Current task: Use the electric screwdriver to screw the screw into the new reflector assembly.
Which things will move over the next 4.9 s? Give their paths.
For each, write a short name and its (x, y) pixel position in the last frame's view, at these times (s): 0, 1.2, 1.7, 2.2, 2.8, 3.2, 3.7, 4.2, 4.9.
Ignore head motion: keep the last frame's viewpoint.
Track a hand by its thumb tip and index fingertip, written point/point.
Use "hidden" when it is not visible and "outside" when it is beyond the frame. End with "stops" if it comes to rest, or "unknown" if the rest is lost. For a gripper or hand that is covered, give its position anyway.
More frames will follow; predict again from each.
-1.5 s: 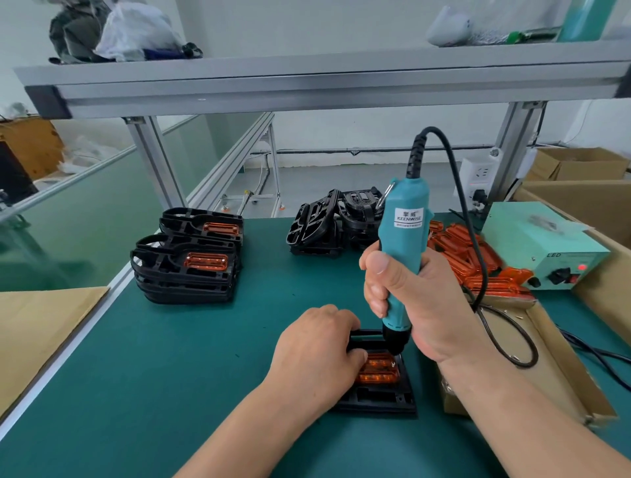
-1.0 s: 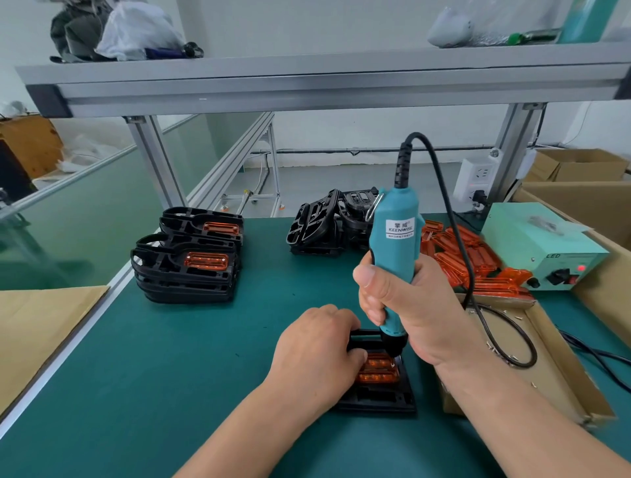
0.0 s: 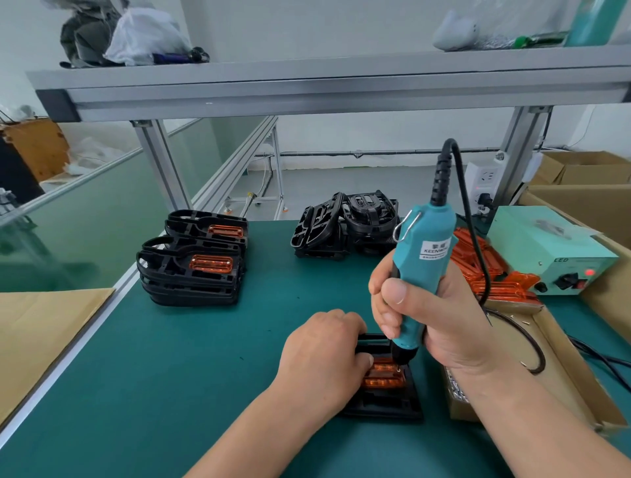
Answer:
teal electric screwdriver: (419, 277) (482, 264) (485, 273) (486, 275) (489, 275) (492, 273) stops
small silver screw: hidden hidden hidden (363, 334) hidden hidden hidden hidden (391, 340)
left hand: (370, 345)/(365, 326) (348, 302)/(357, 290) (361, 314)/(370, 312) (363, 314)/(380, 321) (369, 318)/(378, 318) (371, 337)/(379, 312) (373, 325)/(384, 324) (383, 341)/(388, 336) (380, 340)/(394, 340)
right hand: (377, 276)/(376, 292) (474, 223)/(456, 243) (485, 232)/(468, 253) (486, 232)/(467, 251) (493, 232)/(473, 251) (496, 233)/(477, 250) (502, 231)/(481, 249) (509, 228)/(486, 245) (507, 227)/(480, 244)

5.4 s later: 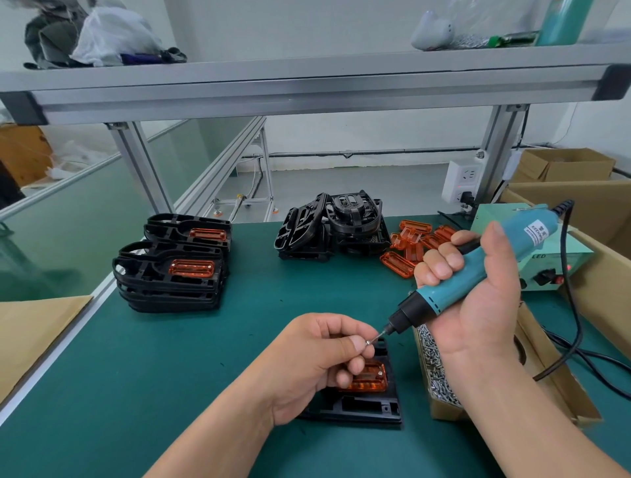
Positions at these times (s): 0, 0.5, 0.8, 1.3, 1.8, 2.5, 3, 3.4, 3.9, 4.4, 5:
teal electric screwdriver: (470, 270) (468, 270) (463, 270) (460, 266) (454, 271) (455, 271) (446, 268) (394, 273) (385, 271) (325, 266) (316, 277)
small silver screw: (369, 342) (369, 344) (367, 340) (362, 332) (355, 339) (361, 340) (353, 348) (328, 367) (327, 372) hidden hidden
left hand: (362, 345)/(375, 340) (362, 348)/(373, 342) (360, 343)/(368, 333) (352, 334)/(358, 323) (323, 312)/(340, 312) (358, 343)/(357, 346) (326, 317)/(329, 316) (318, 334)/(307, 325) (318, 338)/(306, 343) (315, 342)/(306, 346) (308, 342)/(302, 343)
right hand: (481, 225)/(456, 243) (477, 226)/(452, 244) (478, 225)/(447, 243) (487, 224)/(446, 242) (480, 228)/(439, 245) (475, 227)/(439, 246) (462, 226)/(426, 244) (385, 240)/(366, 256) (367, 245)/(353, 260) (286, 267)/(299, 282) (271, 288)/(299, 305)

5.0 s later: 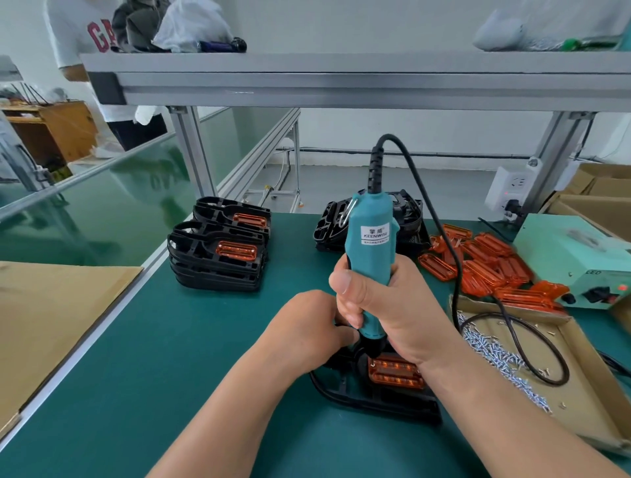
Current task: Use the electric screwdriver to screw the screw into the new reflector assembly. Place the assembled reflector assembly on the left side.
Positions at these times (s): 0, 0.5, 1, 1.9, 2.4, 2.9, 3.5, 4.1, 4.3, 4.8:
teal electric screwdriver: (372, 268) (390, 263) (390, 266) (410, 273) (466, 255) (522, 263) (508, 266) (505, 265) stops
black base with orange reflector: (379, 376) (382, 377) (385, 383) (386, 392) (388, 398) (384, 396) (236, 346) (193, 324) (189, 317) (201, 316)
left hand: (348, 332)/(342, 332) (346, 328)/(336, 333) (344, 320)/(345, 328) (341, 332)/(347, 340) (369, 338)/(349, 340) (368, 347)/(357, 350) (235, 303)/(251, 291) (252, 315)/(257, 308) (242, 309)/(255, 303) (300, 250)/(294, 269)
right hand: (330, 274)/(350, 294) (354, 255)/(354, 276) (353, 261)/(355, 283) (371, 279)/(363, 296) (463, 223)/(428, 246) (540, 214)/(507, 238) (522, 218)/(492, 244) (516, 221)/(491, 246) stops

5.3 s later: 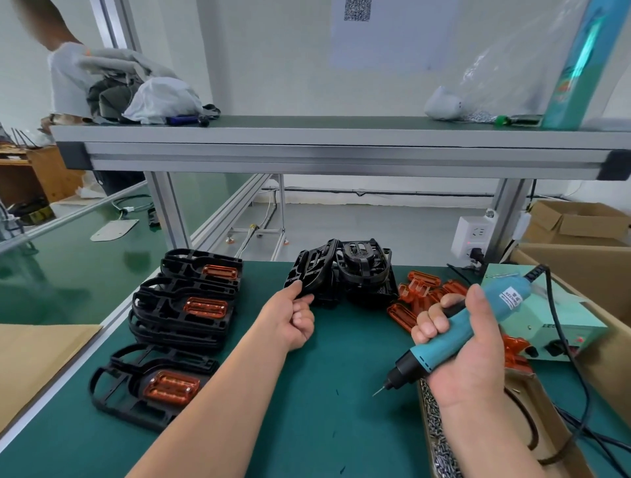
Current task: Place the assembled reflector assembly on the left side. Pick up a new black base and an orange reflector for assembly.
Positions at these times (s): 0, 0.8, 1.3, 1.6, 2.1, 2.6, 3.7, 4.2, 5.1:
teal electric screwdriver: (459, 330) (499, 323) (505, 324) (503, 327) (501, 327) (519, 328) (503, 327) (502, 327) (497, 327)
black plastic base: (314, 269) (350, 344) (333, 411) (339, 422) (345, 422) (338, 453) stops
orange reflector: (403, 317) (403, 317) (403, 317) (403, 317) (403, 317) (403, 317) (363, 366) (356, 361) (353, 432)
left hand: (303, 284)/(314, 297) (305, 351)/(287, 366) (280, 405)/(264, 427) (286, 396)/(258, 428) (342, 387)/(330, 355) (361, 362)/(346, 359) (342, 349)/(354, 334) (342, 370)/(346, 345) (346, 445)/(344, 384)
right hand: (468, 287)/(445, 306) (513, 280)/(487, 298) (521, 281)/(493, 298) (520, 282)/(496, 301) (517, 284)/(493, 303) (537, 284)/(511, 301) (520, 285)/(497, 303) (519, 286)/(496, 304) (510, 285)/(488, 304)

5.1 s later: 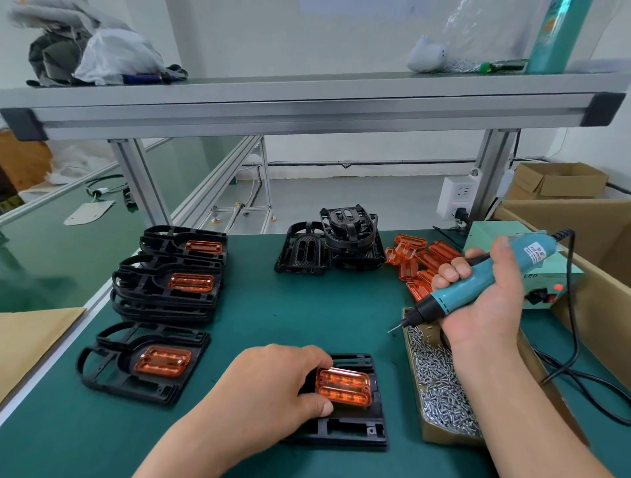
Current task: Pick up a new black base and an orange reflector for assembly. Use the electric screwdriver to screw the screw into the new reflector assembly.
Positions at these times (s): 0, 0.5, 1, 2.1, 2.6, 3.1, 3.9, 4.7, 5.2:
teal electric screwdriver: (480, 279) (480, 280) (479, 280) (453, 280) (452, 282) (444, 284) (439, 285) stops
orange reflector: (344, 386) (346, 399) stops
small silver screw: hidden hidden hidden hidden hidden hidden (324, 359) (342, 356) (342, 356)
left hand: (338, 398)/(334, 344) (337, 396)/(341, 352) (342, 387)/(338, 380) (300, 334)/(316, 330) (323, 376)/(323, 375) (320, 369)/(320, 378) (313, 348)/(314, 367) (334, 352)/(334, 363) (331, 351)/(333, 364)
right hand: (493, 237)/(472, 257) (494, 238)/(472, 258) (491, 238)/(470, 258) (463, 238)/(440, 259) (458, 239)/(438, 260) (449, 240)/(429, 262) (447, 242)/(424, 264) (463, 237)/(427, 259) (459, 238)/(424, 260)

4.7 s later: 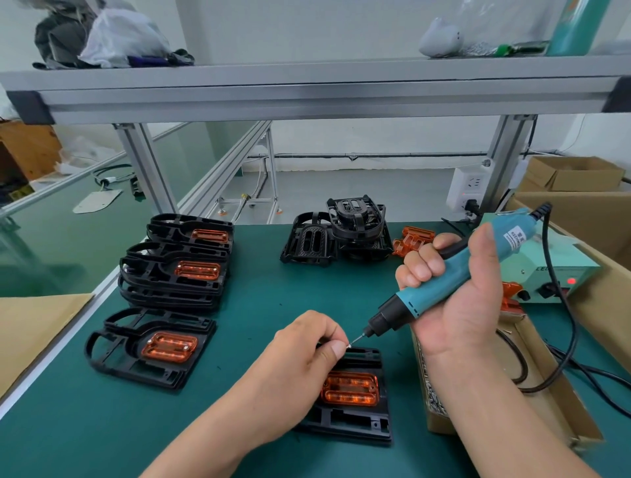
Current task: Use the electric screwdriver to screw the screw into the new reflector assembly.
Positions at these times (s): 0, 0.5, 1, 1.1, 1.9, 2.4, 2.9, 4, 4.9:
teal electric screwdriver: (452, 274) (449, 274) (449, 274) (448, 274) (446, 270) (459, 288) (466, 287) (467, 286) (472, 286)
small silver screw: (348, 345) (348, 345) (348, 345) (347, 343) (346, 341) (352, 347) (358, 344) (357, 349) (364, 352)
left hand: (340, 341)/(340, 351) (337, 340)/(339, 352) (337, 339)/(339, 352) (337, 339)/(339, 353) (341, 344)/(345, 340) (344, 349)/(353, 332) (353, 348)/(356, 331) (353, 353)/(353, 352) (342, 354)/(348, 328)
right hand: (475, 225)/(437, 248) (471, 227)/(434, 249) (470, 225)/(435, 250) (471, 224)/(434, 248) (473, 224)/(429, 245) (502, 248)/(444, 260) (509, 245)/(453, 258) (505, 247)/(451, 259) (503, 242)/(456, 259)

